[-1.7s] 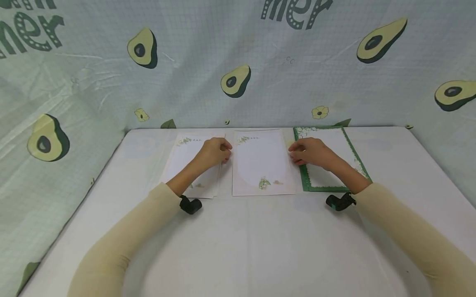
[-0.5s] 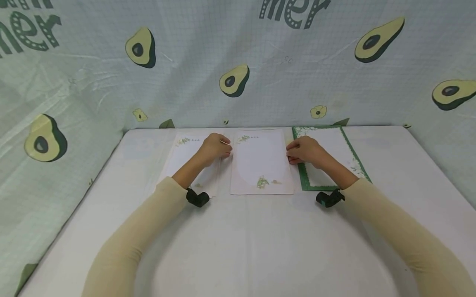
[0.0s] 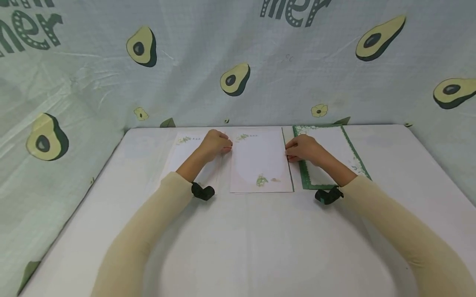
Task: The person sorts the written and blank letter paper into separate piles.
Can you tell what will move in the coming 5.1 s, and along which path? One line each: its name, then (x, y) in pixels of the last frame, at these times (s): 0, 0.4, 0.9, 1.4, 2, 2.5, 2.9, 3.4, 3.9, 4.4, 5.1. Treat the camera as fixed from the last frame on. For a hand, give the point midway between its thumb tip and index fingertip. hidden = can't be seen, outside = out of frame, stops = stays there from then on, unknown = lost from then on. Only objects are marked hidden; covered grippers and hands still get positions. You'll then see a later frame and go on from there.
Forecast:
pink floral letter paper: (260, 158) (259, 158) (259, 158) (259, 159) (260, 157) (261, 156) (258, 152) (258, 146) (257, 143) (256, 142) (249, 141)
left hand: (227, 141) (227, 137) (231, 135) (229, 136) (230, 143) (235, 144) (231, 143) (228, 136) (226, 134) (224, 134) (216, 133)
right hand: (282, 151) (283, 150) (283, 148) (280, 147) (280, 146) (281, 145) (281, 145) (282, 139) (283, 136) (281, 135) (274, 134)

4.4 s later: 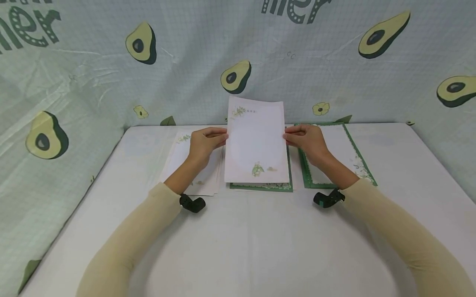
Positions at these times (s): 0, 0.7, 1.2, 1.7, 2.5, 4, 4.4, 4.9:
pink floral letter paper: (257, 141) (249, 139) (243, 139) (238, 140) (228, 140) (197, 149) (193, 152) (190, 154)
left hand: (224, 133) (216, 132) (211, 133) (206, 134) (197, 133) (167, 140) (164, 143) (163, 144)
right hand: (282, 134) (275, 132) (270, 132) (264, 132) (254, 133) (221, 142) (217, 144) (213, 146)

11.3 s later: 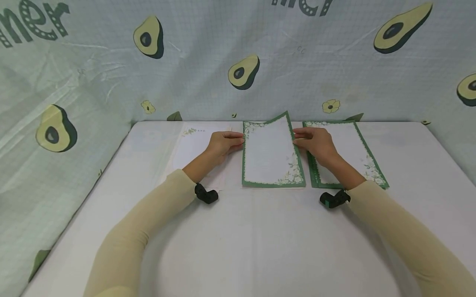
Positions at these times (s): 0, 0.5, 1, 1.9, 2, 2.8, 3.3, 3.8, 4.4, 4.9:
green-bordered letter paper: (271, 153) (272, 154) (272, 154) (275, 153) (275, 152) (278, 149) (283, 147) (286, 144) (293, 145) (300, 144)
left hand: (240, 138) (242, 138) (243, 138) (245, 137) (245, 137) (248, 131) (252, 131) (254, 130) (261, 130) (268, 130)
right hand: (291, 136) (292, 137) (292, 140) (294, 139) (295, 138) (301, 136) (306, 135) (311, 133) (318, 133) (326, 133)

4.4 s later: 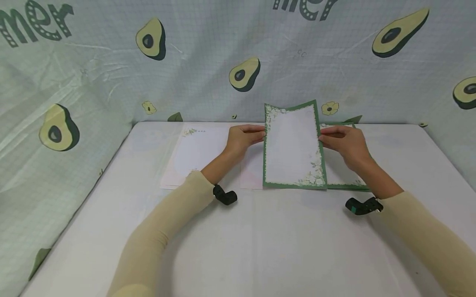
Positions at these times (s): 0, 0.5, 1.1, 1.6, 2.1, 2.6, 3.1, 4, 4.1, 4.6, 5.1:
green-bordered letter paper: (293, 146) (300, 146) (310, 144) (320, 142) (334, 141) (339, 145) (343, 147) (339, 152) stops
left hand: (261, 131) (268, 131) (277, 130) (286, 129) (299, 129) (305, 131) (309, 134) (306, 139) stops
right hand: (318, 135) (325, 134) (335, 132) (345, 131) (358, 129) (361, 131) (362, 133) (360, 138) (360, 138) (359, 139) (358, 142)

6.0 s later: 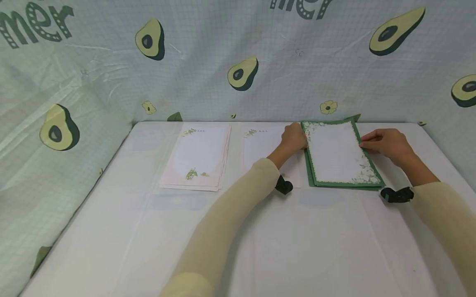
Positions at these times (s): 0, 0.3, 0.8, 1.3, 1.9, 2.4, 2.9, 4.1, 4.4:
left hand: (301, 144) (303, 145) (296, 135) (259, 133) (233, 139) (231, 143) (236, 147) stops
right hand: (356, 143) (358, 144) (357, 139) (330, 143) (311, 145) (297, 146) (293, 147) (286, 143) (288, 139)

